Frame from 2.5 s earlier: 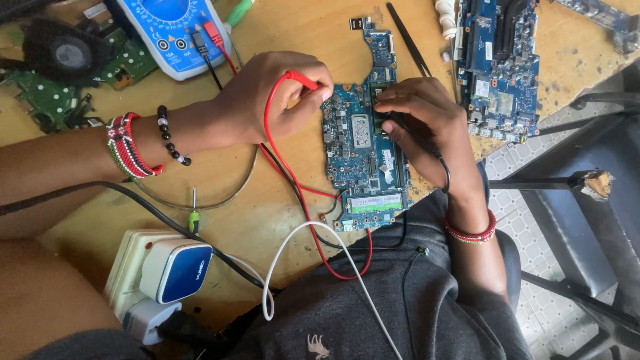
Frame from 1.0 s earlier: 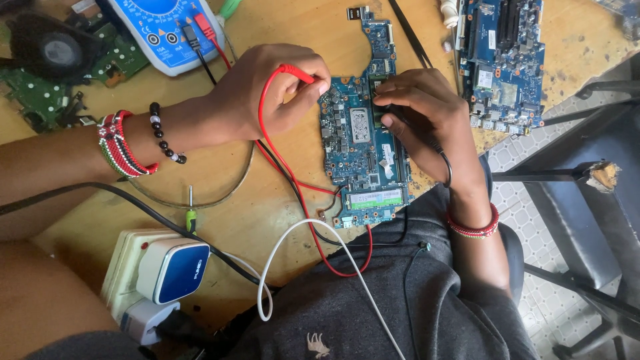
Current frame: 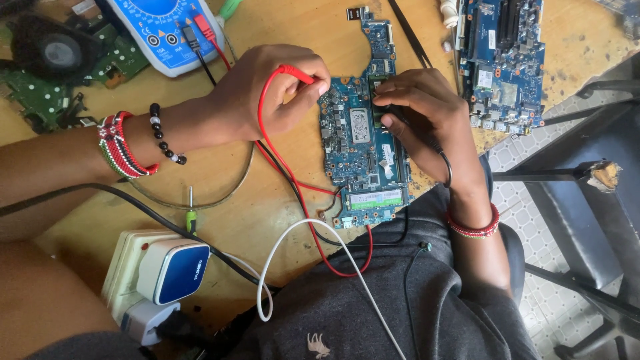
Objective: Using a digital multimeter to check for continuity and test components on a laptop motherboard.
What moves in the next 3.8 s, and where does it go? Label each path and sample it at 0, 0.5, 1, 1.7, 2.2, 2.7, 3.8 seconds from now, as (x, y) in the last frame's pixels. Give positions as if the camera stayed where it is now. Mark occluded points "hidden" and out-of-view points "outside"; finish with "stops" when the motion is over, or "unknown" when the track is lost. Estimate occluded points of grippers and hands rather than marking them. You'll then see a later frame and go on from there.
red multimeter probe: (303, 76) (302, 77) (301, 76) (301, 77) (301, 76) (297, 89) (296, 88)

